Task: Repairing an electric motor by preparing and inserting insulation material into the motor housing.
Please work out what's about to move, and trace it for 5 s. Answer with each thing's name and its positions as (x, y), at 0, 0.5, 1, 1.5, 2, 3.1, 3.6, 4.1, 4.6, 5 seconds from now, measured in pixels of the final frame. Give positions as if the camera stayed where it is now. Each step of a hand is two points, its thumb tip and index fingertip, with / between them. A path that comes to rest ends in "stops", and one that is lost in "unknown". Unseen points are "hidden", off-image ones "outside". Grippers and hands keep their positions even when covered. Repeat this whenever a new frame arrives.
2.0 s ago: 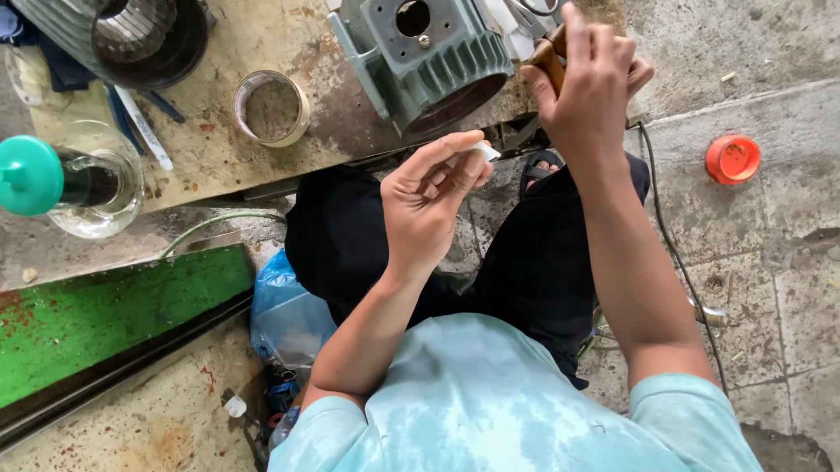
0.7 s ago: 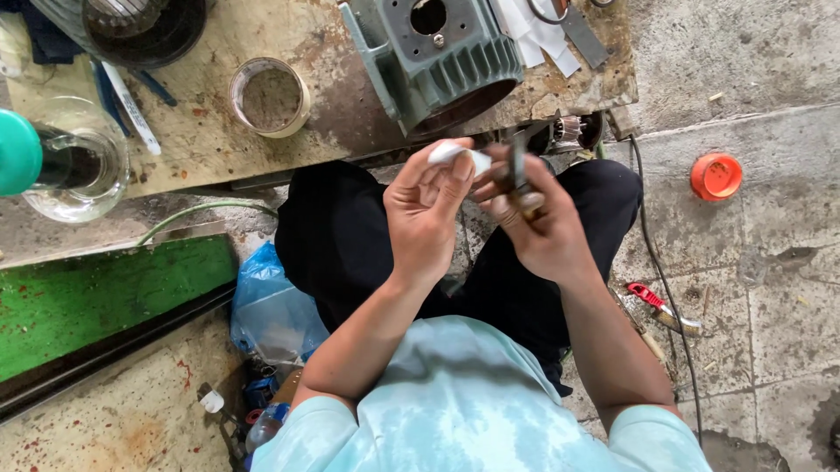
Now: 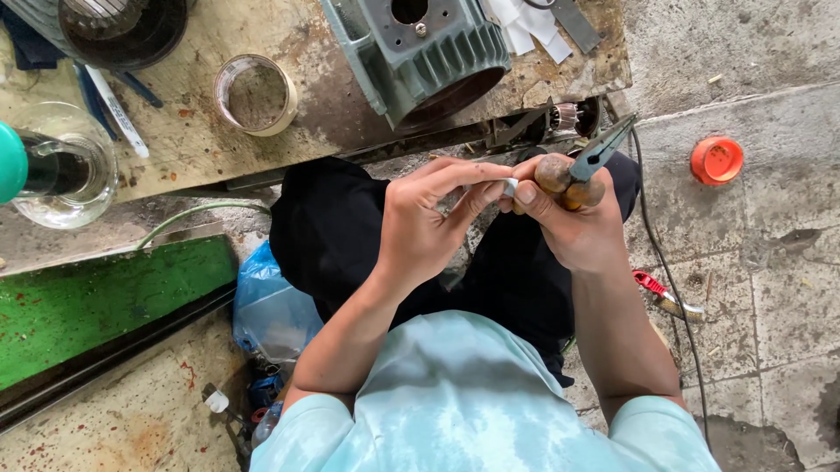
yellow-handled pliers: (577, 170) (569, 188) (565, 188) (566, 177) (511, 189) (504, 186) (595, 49) (562, 27) stops
small white insulation paper piece: (509, 186) (505, 189) (497, 184) (503, 182) (486, 161) (481, 162) (479, 148) (501, 207) (511, 182) (507, 192)
left hand: (503, 184)/(510, 167) (500, 184)/(512, 172) (515, 187)/(514, 170) (496, 171)/(502, 166) (481, 164)/(477, 144) (482, 161)/(479, 139) (469, 170)/(467, 131) (493, 184)/(499, 133) (505, 188)/(512, 170) (495, 186)/(505, 175)
right hand: (513, 185)/(513, 186) (507, 184)/(520, 194) (510, 170)/(520, 179) (509, 185)/(509, 183) (485, 216)/(477, 180) (474, 189)/(483, 156) (584, 77)/(600, 21) (490, 200)/(490, 189) (510, 172)/(525, 169) (510, 171)/(511, 164)

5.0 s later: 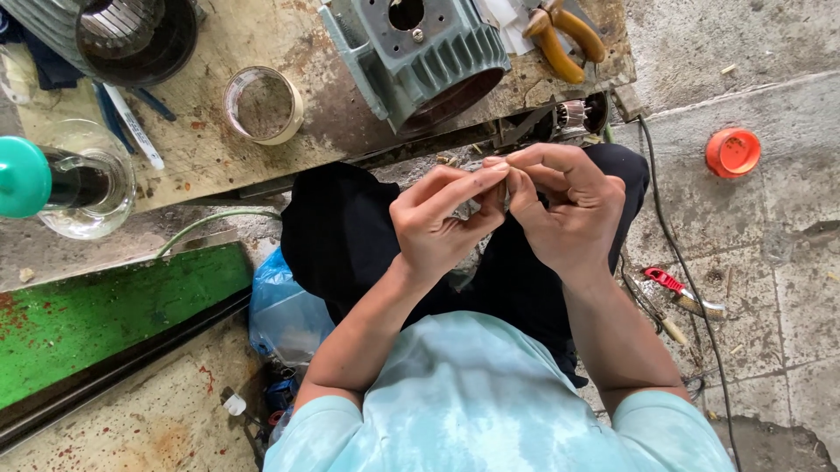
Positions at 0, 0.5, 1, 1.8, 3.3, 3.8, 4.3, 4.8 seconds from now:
small white insulation paper piece: (505, 191) (476, 161) (499, 180) (489, 163) (474, 99) hidden hidden hidden
grey-green finned motor housing: (417, 52) (417, 52) (417, 52) (417, 52) (417, 52) (443, 33) stops
left hand: (494, 185)/(502, 174) (469, 170)/(462, 144) (495, 184)/(492, 165) (481, 171)/(463, 133) (403, 121)/(340, 66) (458, 110)/(345, 6) stops
right hand: (508, 170)/(508, 163) (486, 181)/(491, 155) (507, 169)/(511, 160) (516, 161)/(509, 137) (467, 109)/(476, 90) (467, 78)/(468, 84) (458, 70)/(477, 57) (462, 76)/(467, 63)

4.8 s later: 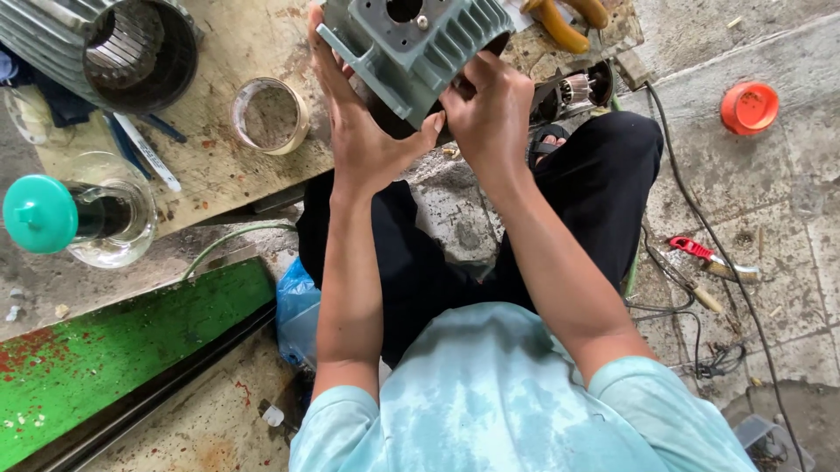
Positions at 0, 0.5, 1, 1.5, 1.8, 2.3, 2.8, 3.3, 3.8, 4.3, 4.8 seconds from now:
small white insulation paper piece: hidden hidden hidden hidden hidden hidden (509, 140) (493, 183) (501, 191) (504, 188) (488, 186)
grey-green finned motor housing: (417, 41) (426, 43) (423, 52) (416, 42) (412, 46) (395, 55) stops
left hand: (444, 111)/(320, 32) (444, 114)/(327, 27) (425, 121)/(330, 25) (418, 119)/(324, 21) (425, 116)/(320, 25) (406, 122)/(311, 29) (495, 175)/(477, 135) (481, 180)/(488, 165) (488, 193)/(494, 182) (497, 192)/(498, 184) (489, 178)/(479, 175)
right hand: (446, 81)/(448, 67) (452, 88)/(462, 84) (454, 88)/(461, 92) (458, 78)/(473, 74) (498, 74)/(495, 80) outside (528, 139)/(519, 148) (518, 173)/(512, 167) (505, 194)/(505, 186) (509, 175)/(507, 179) (495, 173)/(495, 172)

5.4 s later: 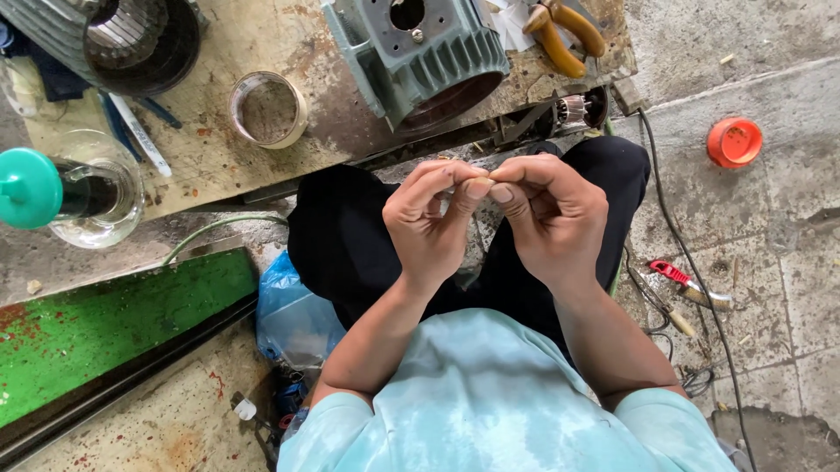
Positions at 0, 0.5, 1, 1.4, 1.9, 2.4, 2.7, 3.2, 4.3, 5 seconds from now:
yellow-handled pliers: (556, 22) (556, 22) (553, 25) (528, 171) (486, 189) (517, 172) (514, 169) (569, 154) (569, 180) (569, 180)
small white insulation paper piece: (487, 182) (470, 175) (452, 162) (443, 160) (445, 166) (457, 163) (447, 156) (468, 149) (505, 171) (504, 184)
left hand: (487, 179)/(480, 178) (460, 168)/(466, 159) (444, 176)/(438, 148) (442, 170)/(432, 143) (447, 172)/(437, 149) (466, 173)/(463, 146) (469, 178)/(457, 145) (486, 162)/(470, 122) (497, 182)/(506, 173) (503, 182)/(502, 175)
right hand: (493, 182)/(497, 178) (522, 126)/(518, 103) (553, 33)/outside (498, 190)/(498, 143) (474, 217)/(470, 166) (502, 185)/(506, 145) (501, 187)/(498, 156) (522, 161)/(529, 130) (509, 177)/(520, 184) (506, 183)/(514, 194)

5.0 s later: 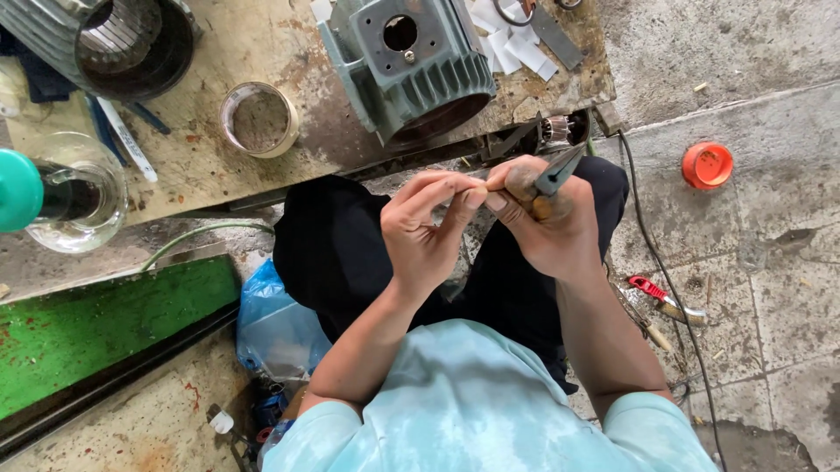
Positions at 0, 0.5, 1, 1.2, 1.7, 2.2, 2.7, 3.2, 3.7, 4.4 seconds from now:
yellow-handled pliers: (545, 187) (534, 192) (499, 206) (492, 214) (490, 193) (544, 44) (535, 56) stops
small white insulation paper piece: (483, 191) (479, 186) (469, 190) (469, 190) (464, 172) (462, 175) (474, 202) (481, 206) (470, 178) (479, 187)
left hand: (482, 189)/(480, 183) (475, 182)/(479, 184) (467, 194)/(465, 176) (463, 196)/(463, 179) (457, 184)/(455, 158) (451, 183)/(445, 140) (470, 191)/(472, 158) (476, 199)/(480, 191) (465, 183)/(456, 154) (477, 194)/(475, 178)
right hand: (485, 191)/(493, 201) (480, 187)/(495, 207) (470, 226)/(460, 203) (471, 240)/(462, 208) (470, 205)/(474, 162) (523, 92)/(530, 46) (482, 200)/(478, 197) (486, 189)/(489, 187) (497, 190)/(498, 158) (491, 181)/(492, 174)

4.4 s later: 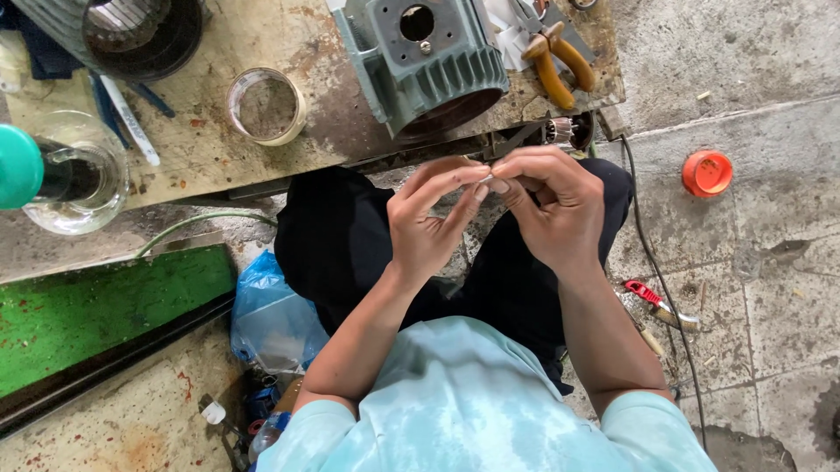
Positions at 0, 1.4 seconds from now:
small white insulation paper piece: (487, 180) (465, 182)
left hand: (485, 186)/(484, 170) (464, 193)/(459, 167)
right hand: (499, 174)/(500, 167) (465, 207)/(472, 184)

